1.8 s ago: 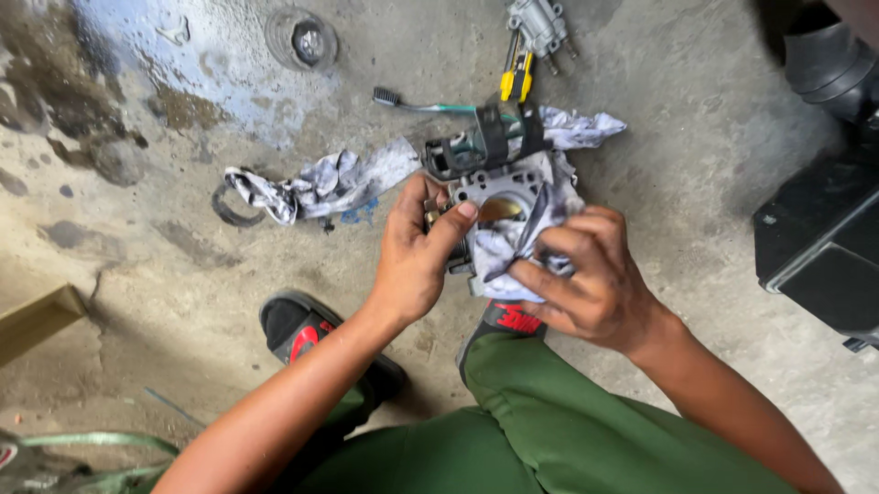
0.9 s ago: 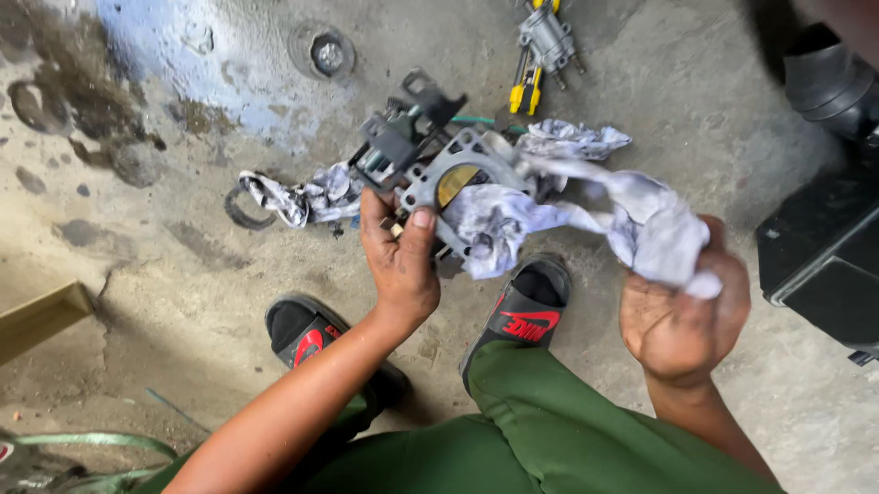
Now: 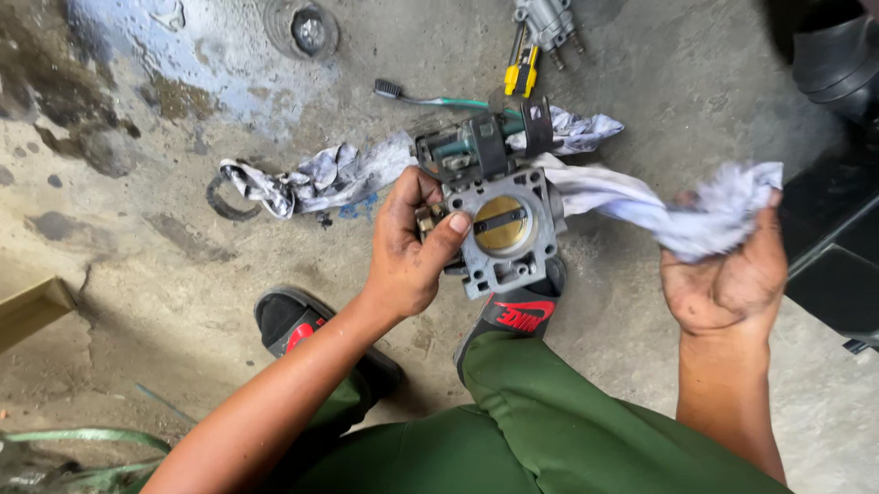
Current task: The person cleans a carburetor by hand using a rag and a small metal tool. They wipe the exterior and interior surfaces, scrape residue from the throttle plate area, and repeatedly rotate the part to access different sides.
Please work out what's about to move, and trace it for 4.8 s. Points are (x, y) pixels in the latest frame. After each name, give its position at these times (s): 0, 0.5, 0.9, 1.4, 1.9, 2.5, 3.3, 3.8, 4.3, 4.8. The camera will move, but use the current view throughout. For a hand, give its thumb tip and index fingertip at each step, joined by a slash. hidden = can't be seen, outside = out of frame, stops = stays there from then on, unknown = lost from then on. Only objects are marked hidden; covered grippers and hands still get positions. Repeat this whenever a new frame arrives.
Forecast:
grey metal carburetor (throttle body): (497, 213) (490, 221) (512, 257) (558, 261) (456, 216) (471, 272) (526, 235) (505, 253) (524, 214) (540, 229)
long stained white rag: (673, 217) (539, 288) (582, 186) (523, 180) (540, 262) (655, 251) (630, 261) (554, 193) (581, 259) (711, 254)
left hand: (461, 221)/(432, 211) (465, 219)/(435, 215) (469, 214)/(519, 241) (490, 301)/(500, 191) (351, 204)/(463, 157) (367, 271)/(534, 189) (508, 229)/(513, 204) (469, 179)/(528, 197) (491, 199)/(548, 215) (492, 234)/(535, 227)
right hand: (747, 206)/(711, 191) (560, 308)/(552, 282) (609, 250)/(591, 173) (565, 196)/(513, 206) (557, 230)/(530, 211) (760, 267)/(730, 243) (618, 247)/(623, 235) (560, 233)/(525, 229) (553, 304)/(566, 283) (708, 283)/(729, 245)

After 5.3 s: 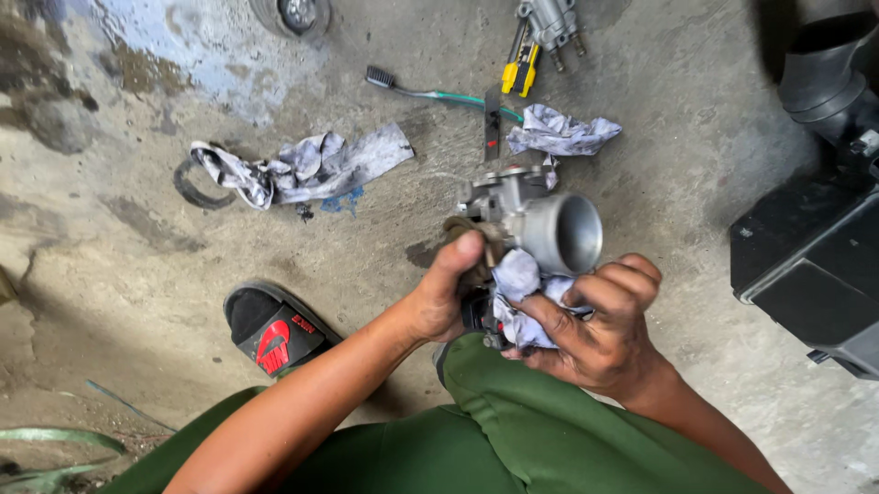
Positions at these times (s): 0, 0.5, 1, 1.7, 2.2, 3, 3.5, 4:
grey metal carburetor (throttle body): (529, 226) (527, 243) (497, 224) (476, 234) (480, 265) (469, 305) (544, 308) (530, 328)
long stained white rag: (529, 299) (547, 305) (703, 232) (662, 210) (551, 273) (547, 258) (699, 244) (531, 266)
left hand: (471, 232)/(541, 255) (493, 294)/(505, 166) (384, 191)/(513, 210) (389, 157)/(537, 187) (421, 201)/(519, 254) (450, 336)/(517, 259) (503, 368)/(537, 232) (546, 366)/(567, 258)
right hand: (509, 355)/(524, 293) (535, 346)/(516, 318) (815, 318)/(739, 344) (805, 225)/(754, 214) (530, 331)/(544, 291) (537, 340)/(532, 305) (773, 286)/(763, 253) (552, 289)/(543, 259)

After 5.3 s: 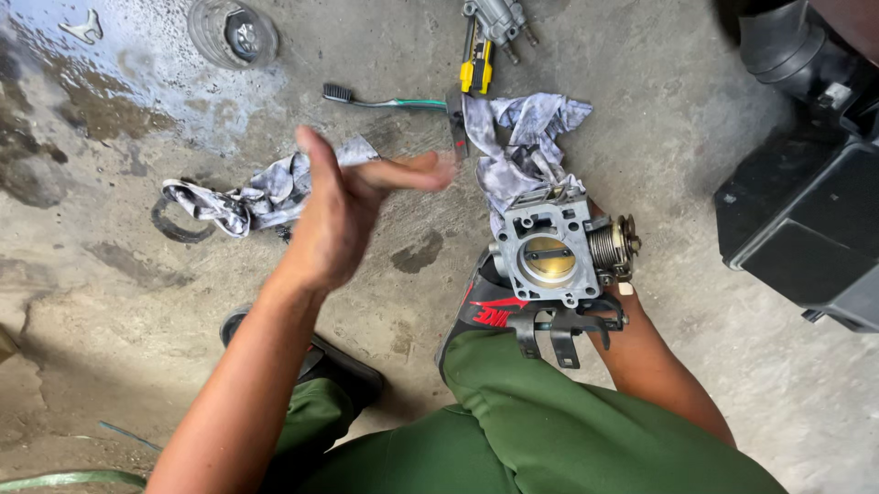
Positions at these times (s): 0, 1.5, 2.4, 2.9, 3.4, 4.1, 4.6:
grey metal carburetor (throttle body): (556, 261) (566, 299) (470, 257) (479, 264) (489, 248) (487, 244) (499, 249)
long stained white rag: (522, 162) (461, 157) (609, 174) (550, 212) (690, 157) (552, 208) (641, 187)
left hand: (306, 129)/(448, 177) (483, 351)/(558, 232) (390, 221)/(473, 158) (432, 200)/(497, 182) (434, 213)/(475, 154) (449, 206)/(456, 168) (445, 214)/(487, 163)
right hand: (554, 204)/(521, 196) (493, 278)/(495, 225) (634, 238)/(641, 204) (545, 276)/(537, 195) (748, 224)/(725, 205) (531, 254)/(533, 226) (773, 172)/(731, 206)

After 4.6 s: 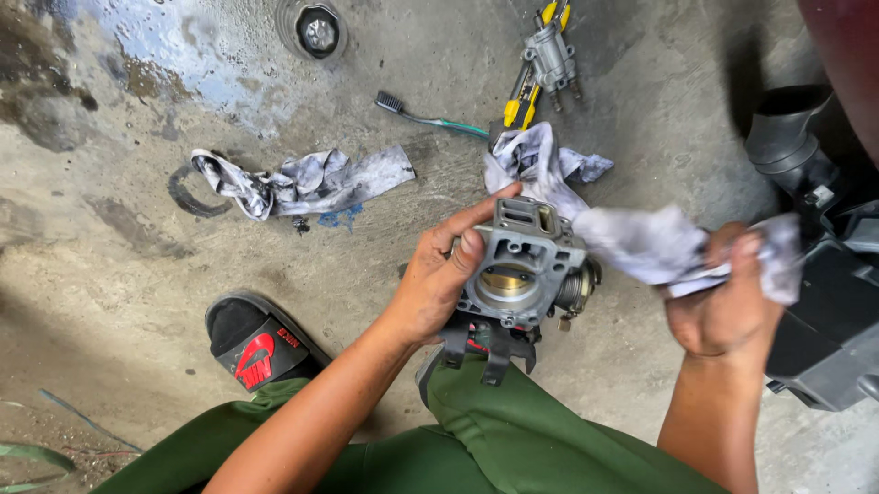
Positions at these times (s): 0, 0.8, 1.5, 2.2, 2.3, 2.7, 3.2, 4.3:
grey metal carburetor (throttle body): (516, 277) (494, 313) (524, 302) (514, 296) (513, 268) (526, 241) (428, 239) (447, 321)
long stained white rag: (646, 244) (542, 264) (662, 272) (605, 292) (660, 260) (727, 391) (558, 345) (520, 225)
left hand: (477, 236)/(514, 195) (506, 257)/(519, 227) (498, 244)/(537, 236) (500, 241)/(517, 216) (491, 223)/(508, 201) (519, 189)/(525, 163) (430, 174)/(447, 151) (459, 209)/(510, 196)
right hand: (765, 252)/(724, 275) (539, 311)/(533, 268) (744, 298)/(728, 281) (604, 322)/(645, 278) (686, 287)/(721, 246) (756, 448)/(788, 332) (580, 397)/(552, 283) (499, 309)/(502, 259)

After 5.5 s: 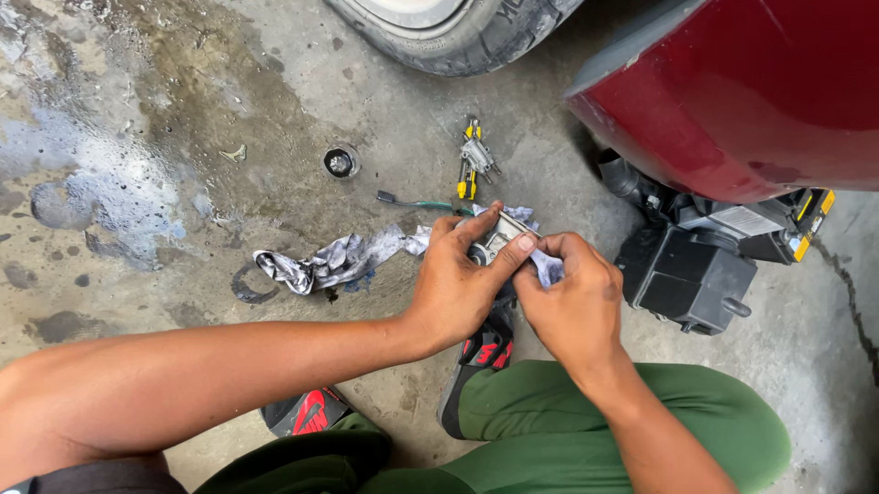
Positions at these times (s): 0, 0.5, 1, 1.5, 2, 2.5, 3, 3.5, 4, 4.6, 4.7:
grey metal carburetor (throttle body): (500, 247) (494, 236) (500, 222) (492, 243) (489, 244) (494, 227) (496, 210) (486, 274) (493, 310) (485, 302) (492, 299)
long stained white rag: (545, 266) (525, 222) (531, 257) (517, 235) (515, 234) (520, 227) (510, 273) (627, 254) (643, 322) (630, 308) (636, 313)
left hand: (525, 248)/(491, 211) (511, 223)/(483, 193) (525, 231)/(495, 181) (504, 203)/(479, 182) (500, 200)/(480, 180) (511, 209)/(487, 177) (504, 249)/(496, 170) (467, 212)/(500, 215) (484, 231)/(537, 254) (469, 237)/(529, 247) (486, 255)/(519, 247)
right hand: (526, 261)/(544, 254) (524, 244)/(528, 223) (521, 235)/(537, 221) (512, 236)/(516, 221) (510, 240)/(517, 215) (520, 234)/(525, 221) (514, 237)/(502, 241) (815, 312)/(765, 313) (847, 307)/(813, 317) (835, 292)/(810, 265) (849, 288)/(814, 264)

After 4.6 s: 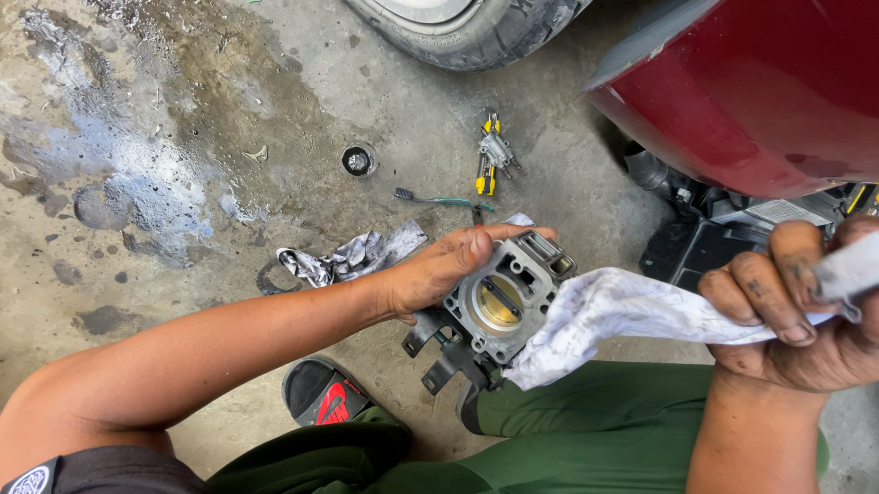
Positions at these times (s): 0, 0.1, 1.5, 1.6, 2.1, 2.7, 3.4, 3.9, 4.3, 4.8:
grey metal carburetor (throttle body): (500, 302) (507, 298) (517, 269) (512, 267) (511, 280) (504, 314) (500, 299) (507, 289) (504, 287) (503, 273)
long stained white rag: (652, 309) (659, 314) (593, 227) (613, 236) (657, 233) (626, 279) (604, 336) (568, 312) (582, 306) (579, 289)
left hand: (483, 237)/(547, 245) (501, 255)/(537, 245) (515, 213)/(526, 223) (506, 211)/(521, 228) (494, 338)/(516, 229) (479, 384)/(508, 270) (480, 373)/(486, 252) (496, 354)/(502, 245) (497, 348)/(507, 256) (507, 327)/(518, 247)
right hand: outside/(853, 267) outside/(859, 266) (613, 225)/(608, 218) (642, 216)/(624, 215) (700, 226)/(721, 209) (675, 294)/(688, 277) (616, 347)/(639, 322) (553, 316)/(571, 292) (556, 311)/(570, 279) (553, 283)/(568, 259)

